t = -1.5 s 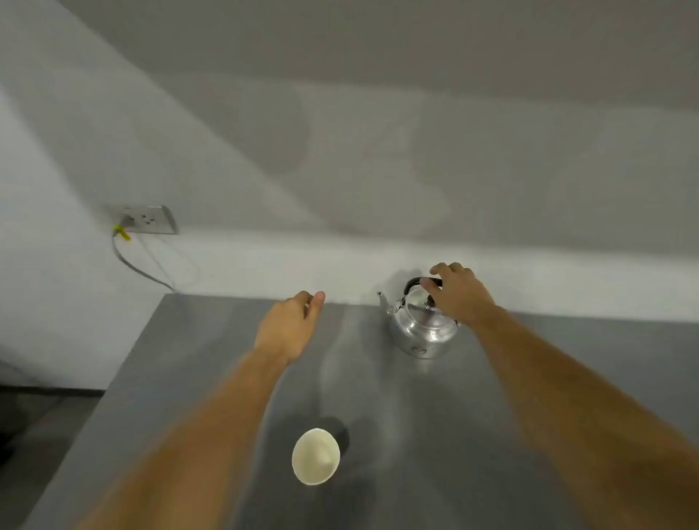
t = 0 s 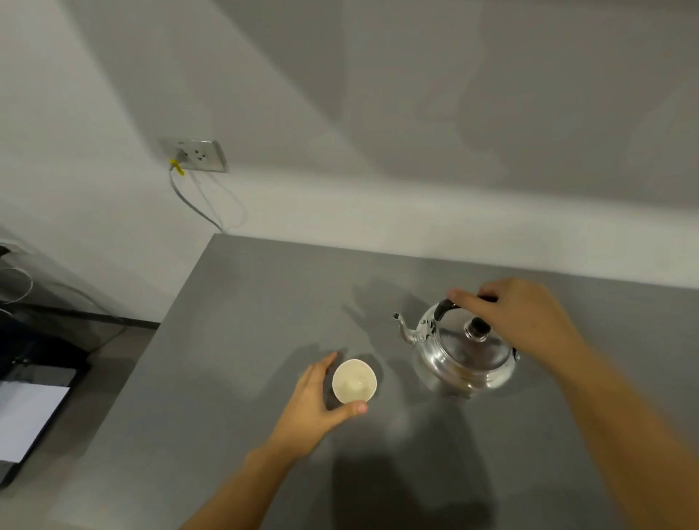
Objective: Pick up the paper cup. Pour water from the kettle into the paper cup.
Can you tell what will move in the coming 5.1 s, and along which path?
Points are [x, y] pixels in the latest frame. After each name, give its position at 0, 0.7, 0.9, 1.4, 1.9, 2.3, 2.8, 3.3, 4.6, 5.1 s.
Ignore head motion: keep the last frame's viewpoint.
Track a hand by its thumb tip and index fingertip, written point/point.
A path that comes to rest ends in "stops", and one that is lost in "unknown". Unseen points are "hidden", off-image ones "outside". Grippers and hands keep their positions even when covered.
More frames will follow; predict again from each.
silver kettle with black handle: [465, 350] [447, 387] [438, 384] [443, 356] [445, 352] [445, 352] [445, 352] [444, 351] [445, 354] [445, 383]
left hand: [368, 407]/[338, 355] [369, 409]/[356, 376] stops
right hand: [451, 290]/[491, 322] [397, 342]/[439, 357] [381, 344]/[423, 353] [359, 348]/[398, 355] [360, 350]/[393, 354] [360, 348]/[391, 352] [362, 349]/[391, 353] [363, 348]/[391, 352] [361, 350]/[388, 355] [384, 347]/[423, 358]

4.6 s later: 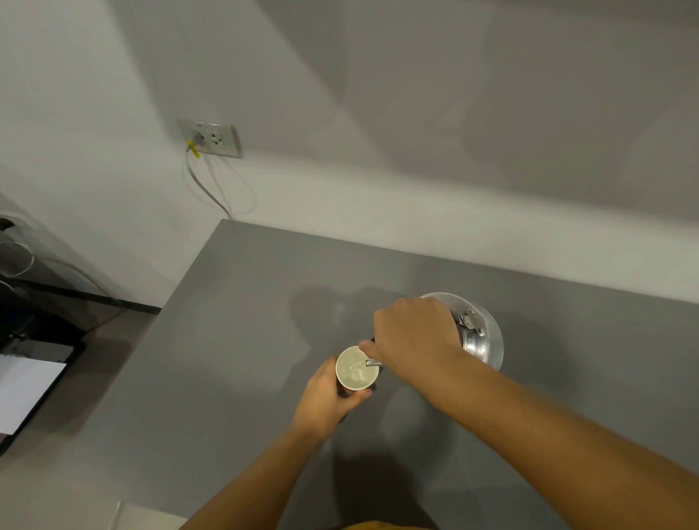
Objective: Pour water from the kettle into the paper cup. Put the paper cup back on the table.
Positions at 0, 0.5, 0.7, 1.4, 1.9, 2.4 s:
silver kettle with black handle: [450, 340] [448, 368] [449, 377] [479, 306] [461, 265] [460, 267]
left hand: [372, 391]/[358, 364] [372, 393]/[359, 362] [377, 398]/[362, 359] [349, 272]/[342, 299] [375, 243]/[373, 259] [382, 243]/[378, 260]
right hand: [368, 333]/[395, 337] [391, 332]/[428, 343] [407, 334]/[447, 351] [483, 239]/[518, 277] [474, 221]/[485, 236] [467, 218]/[475, 241]

